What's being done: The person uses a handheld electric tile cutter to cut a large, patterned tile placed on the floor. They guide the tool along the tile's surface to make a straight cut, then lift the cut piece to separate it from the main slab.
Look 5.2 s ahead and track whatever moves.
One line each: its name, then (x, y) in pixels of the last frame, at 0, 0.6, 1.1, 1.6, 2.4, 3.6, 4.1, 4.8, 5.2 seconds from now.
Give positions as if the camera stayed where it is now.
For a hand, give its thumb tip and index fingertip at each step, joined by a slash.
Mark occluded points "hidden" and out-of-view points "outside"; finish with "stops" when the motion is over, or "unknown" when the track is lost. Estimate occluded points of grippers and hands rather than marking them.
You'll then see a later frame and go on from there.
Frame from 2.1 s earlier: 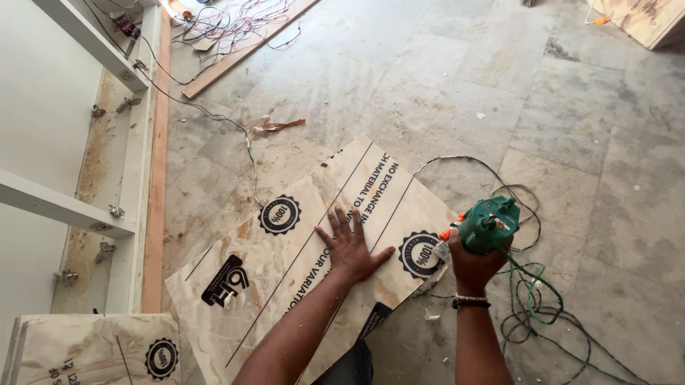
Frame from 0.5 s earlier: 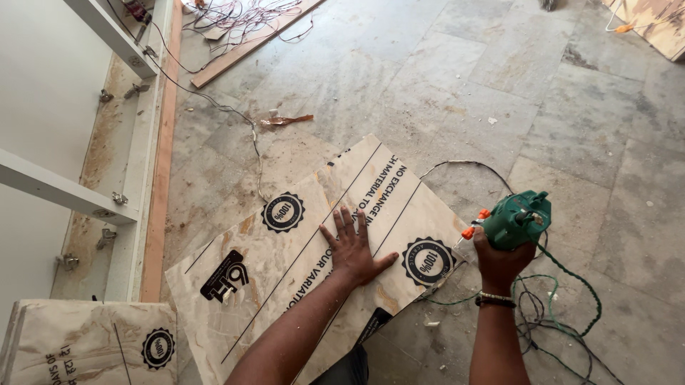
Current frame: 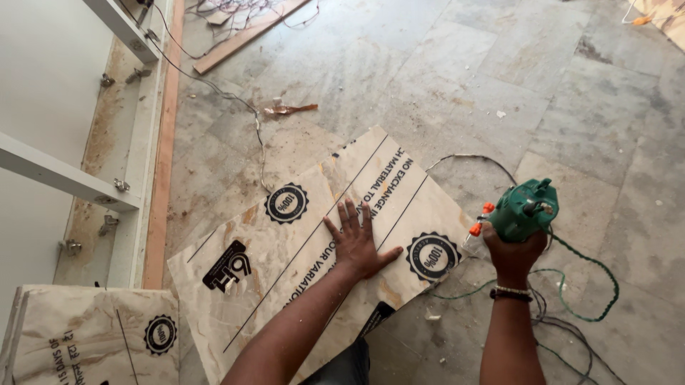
green handheld electric trimmer: (518, 214) (579, 217) (564, 212) (537, 287) (541, 288) (519, 298) (513, 305) (493, 310) (507, 315)
marble-patterned panel with printed film: (321, 253) (320, 252) (301, 255) (315, 262) (311, 247) (309, 273) (308, 279) (311, 283) (313, 284)
left hand: (399, 249)/(360, 203) (395, 246)/(357, 202) (379, 272)/(373, 238) (396, 341)/(376, 278) (379, 333)/(379, 273) (374, 322)/(379, 270) (372, 320)/(378, 269) (370, 315)/(378, 268) (372, 312)/(379, 268)
right hand: (486, 223)/(517, 208) (533, 223)/(578, 206) (524, 231)/(557, 207) (499, 298)/(531, 274) (493, 297)/(531, 278) (492, 307)/(517, 287) (489, 314)/(509, 293) (480, 317)/(495, 294) (502, 318)/(509, 298)

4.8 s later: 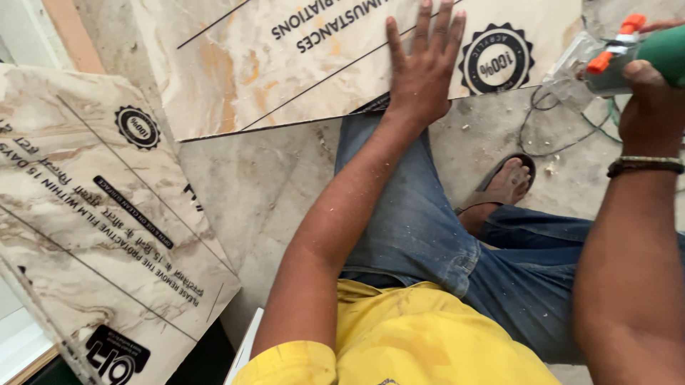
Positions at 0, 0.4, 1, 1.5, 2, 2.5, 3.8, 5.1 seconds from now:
green handheld electric trimmer: (640, 60) (621, 69) (621, 65) (642, 58) (661, 54) (654, 42) (679, 21) outside
marble-patterned panel with printed film: (348, 45) (350, 46) (357, 50) (356, 45) (359, 27) hidden (376, 24) (376, 51)
left hand: (431, 84)/(458, 12) (433, 79)/(458, 11) (434, 79)/(460, 11) (440, 99)/(458, 20) outside unknown
right hand: (618, 71)/(648, 36) (620, 72)/(628, 47) (609, 78)/(629, 47) (628, 73)/(653, 37) (615, 71)/(673, 31) (622, 63)/(675, 21) (606, 42)/(665, 7) (582, 15)/outside

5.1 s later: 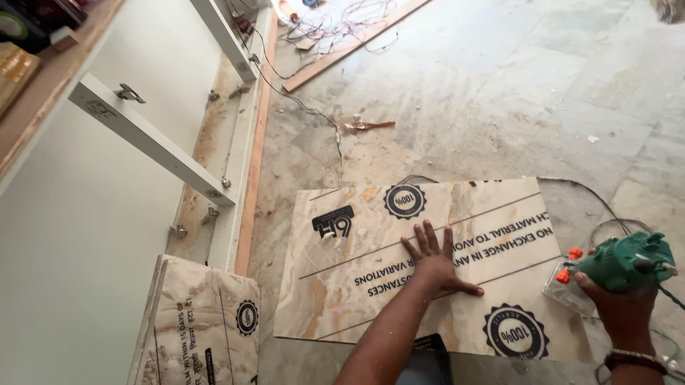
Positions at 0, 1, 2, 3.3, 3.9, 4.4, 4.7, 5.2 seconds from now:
green handheld electric trimmer: (616, 265) (609, 250) (622, 240) (647, 315) (615, 267) (620, 283) (614, 262) (603, 227)
marble-patterned panel with printed film: (424, 267) (428, 266) (430, 255) (422, 238) (429, 255) (425, 274) stops
left hand: (479, 296)/(443, 226) (482, 299)/(447, 229) (485, 290)/(450, 220) (485, 279)/(451, 209) (483, 292)/(449, 222) (482, 255)/(454, 215) (487, 259)/(458, 215) (489, 261)/(461, 215)
right hand: (575, 278)/(604, 261) (570, 265)/(598, 241) (578, 253)/(602, 230) (595, 315)/(628, 295) (574, 272)/(611, 257) (576, 281)/(609, 264) (574, 263)/(604, 248) (567, 234)/(603, 221)

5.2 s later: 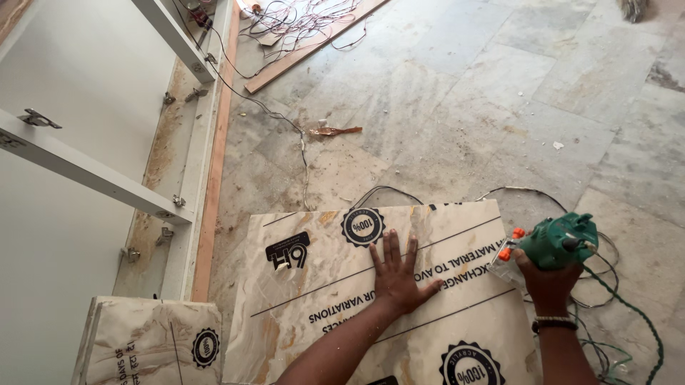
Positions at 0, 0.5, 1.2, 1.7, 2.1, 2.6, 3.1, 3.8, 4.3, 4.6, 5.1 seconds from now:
green handheld electric trimmer: (552, 244) (544, 215) (542, 192) (558, 205) (581, 266) (586, 304) (577, 239) (574, 194) (560, 188) (553, 187) (525, 195)
right hand: (517, 252)/(552, 236) (509, 224)/(539, 210) (506, 204)/(536, 189) (518, 219)/(562, 196) (535, 273)/(584, 254) (538, 302)/(589, 288) (533, 245)/(586, 234) (541, 205)/(589, 189) (542, 198)/(576, 178) (539, 198)/(567, 175) (524, 201)/(529, 186)

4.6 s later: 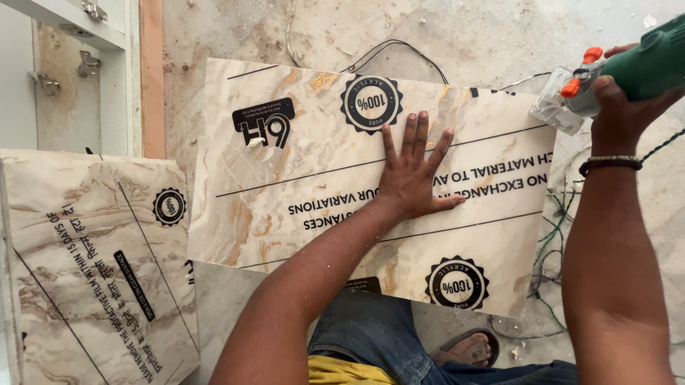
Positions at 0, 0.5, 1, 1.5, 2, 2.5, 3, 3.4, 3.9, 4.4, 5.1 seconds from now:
green handheld electric trimmer: (626, 74) (580, 80) (591, 73) (603, 66) (603, 69) (598, 66) (574, 61) (599, 80) (612, 86) (625, 102) outside
marble-patterned panel with printed film: (374, 182) (379, 184) (386, 183) (360, 182) (361, 183) (361, 183) (361, 183) (361, 182) (359, 179) (358, 177) (343, 185)
left hand: (462, 201)/(447, 128) (462, 194)/(445, 122) (464, 196)/(448, 124) (450, 201)/(434, 130) unknown
right hand: (599, 87)/(657, 59) (577, 88)/(591, 67) unknown

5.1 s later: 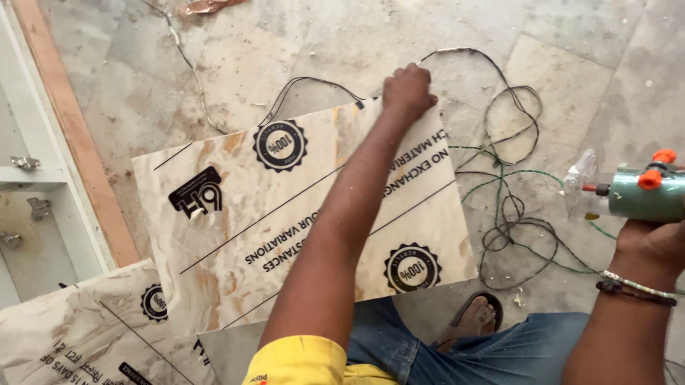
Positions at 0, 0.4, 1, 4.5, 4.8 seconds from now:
green handheld electric trimmer: (646, 192) (651, 193) (677, 186) hidden (553, 263)
marble-patterned panel with printed film: (305, 214) (298, 218) (325, 202) stops
left hand: (436, 100)/(426, 85) (423, 101)/(414, 91) (401, 130)/(385, 95) (354, 296)/(369, 292) (400, 279)/(414, 282)
right hand: outside/(679, 177) outside/(684, 176) outside unknown

